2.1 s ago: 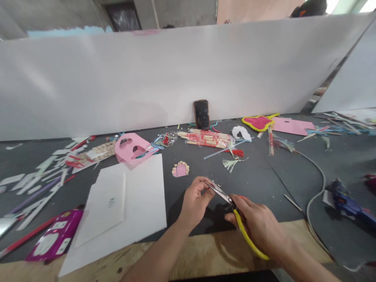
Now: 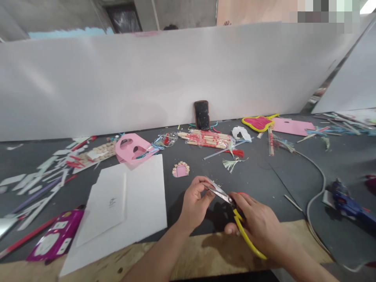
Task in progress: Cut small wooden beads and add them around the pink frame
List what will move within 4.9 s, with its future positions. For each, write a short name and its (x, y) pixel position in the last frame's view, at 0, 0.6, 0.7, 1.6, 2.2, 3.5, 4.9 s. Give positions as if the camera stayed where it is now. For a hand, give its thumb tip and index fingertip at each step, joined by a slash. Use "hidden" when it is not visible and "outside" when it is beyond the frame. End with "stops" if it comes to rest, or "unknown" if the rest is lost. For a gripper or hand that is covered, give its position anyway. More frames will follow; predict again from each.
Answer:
right hand: (234, 216)/(228, 198) (228, 211)/(231, 207) (227, 211)/(231, 205) (230, 219)/(229, 199) (228, 212)/(230, 204) (227, 215)/(231, 205) (225, 218)/(228, 199)

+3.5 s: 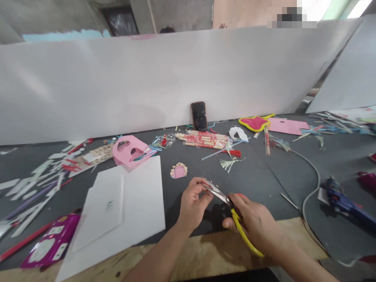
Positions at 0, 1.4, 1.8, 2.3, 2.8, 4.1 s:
right hand: (225, 214)/(228, 205) (223, 218)/(225, 198) (225, 220)/(227, 197) (225, 222)/(224, 196) (226, 210)/(226, 196) (218, 216)/(220, 196)

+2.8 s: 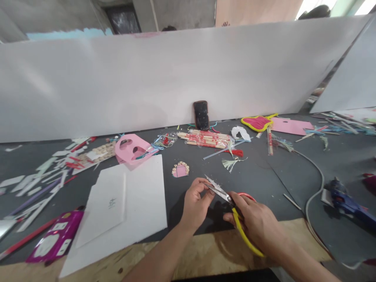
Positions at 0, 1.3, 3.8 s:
scissors with red and yellow handles: (233, 205) (229, 206) (240, 188)
left hand: (215, 187)/(216, 193) (212, 185)/(213, 189) (247, 181)/(242, 184)
right hand: (228, 210)/(227, 196) (220, 215)/(222, 196) (240, 199)/(239, 198)

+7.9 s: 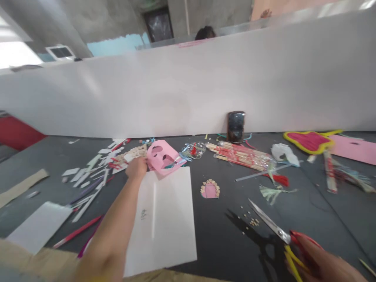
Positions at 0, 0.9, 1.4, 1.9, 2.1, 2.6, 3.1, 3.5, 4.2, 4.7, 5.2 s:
scissors with red and yellow handles: (291, 244) (310, 239) (310, 234) stops
crumpled white tissue: (284, 154) (284, 154) (284, 154) (284, 154) (284, 154) (284, 154) (284, 154) (284, 154) (284, 154) (283, 154) (286, 141)
left hand: (146, 160)/(144, 160) (309, 230)/(316, 235) (264, 207)/(268, 210) (245, 219)/(247, 221) (240, 219)/(244, 219) (237, 223)/(244, 213) (238, 232)/(240, 222) (246, 224)/(247, 218) (261, 232)/(257, 228) (252, 235)/(251, 235) (256, 230)/(252, 231)
right hand: (291, 260)/(286, 243) (315, 246)/(309, 236) (317, 189)/(318, 184) (264, 223)/(261, 224) (262, 222)/(255, 221) (260, 221)/(248, 212) (266, 228)/(256, 217) (252, 224)/(253, 217) (290, 247)/(278, 240) (291, 162)/(292, 156) (282, 150)/(282, 145)

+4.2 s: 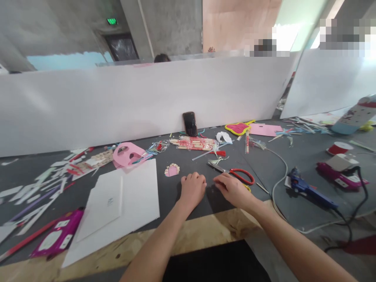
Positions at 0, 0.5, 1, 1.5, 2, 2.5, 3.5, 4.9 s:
crumpled white tissue: (224, 137) (223, 136) (222, 127) (192, 159) (199, 167) (210, 175) (206, 196) (252, 208)
left hand: (205, 183)/(205, 183) (199, 187)/(200, 188) (202, 183)/(202, 186) (199, 193)/(198, 191) (200, 190)/(198, 186) (197, 188)/(197, 189) (193, 192)/(196, 188) (206, 196)/(211, 197)
right hand: (219, 183)/(213, 182) (223, 138)/(224, 134) (217, 131)/(218, 129) (192, 161)/(189, 160) (202, 168)/(192, 167) (219, 177)/(207, 179) (210, 200)/(206, 204) (262, 222)/(245, 213)

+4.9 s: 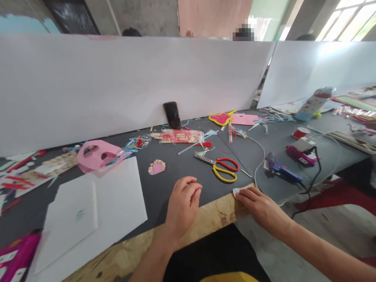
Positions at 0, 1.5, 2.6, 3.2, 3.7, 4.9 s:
crumpled white tissue: (238, 192) (223, 132) stops
blue hot glue gun: (280, 169) (280, 169) (282, 168) (319, 157) (286, 161) (241, 175)
left hand: (196, 189)/(201, 188) (180, 198)/(186, 191) (196, 198)/(196, 181) (202, 202)/(202, 188) (193, 205)/(194, 189) (221, 193)/(220, 183)
right hand: (247, 203)/(233, 198) (221, 131)/(221, 130) (283, 175)/(281, 169) (319, 169)/(307, 167) (288, 179)/(279, 168) (247, 192)/(239, 185)

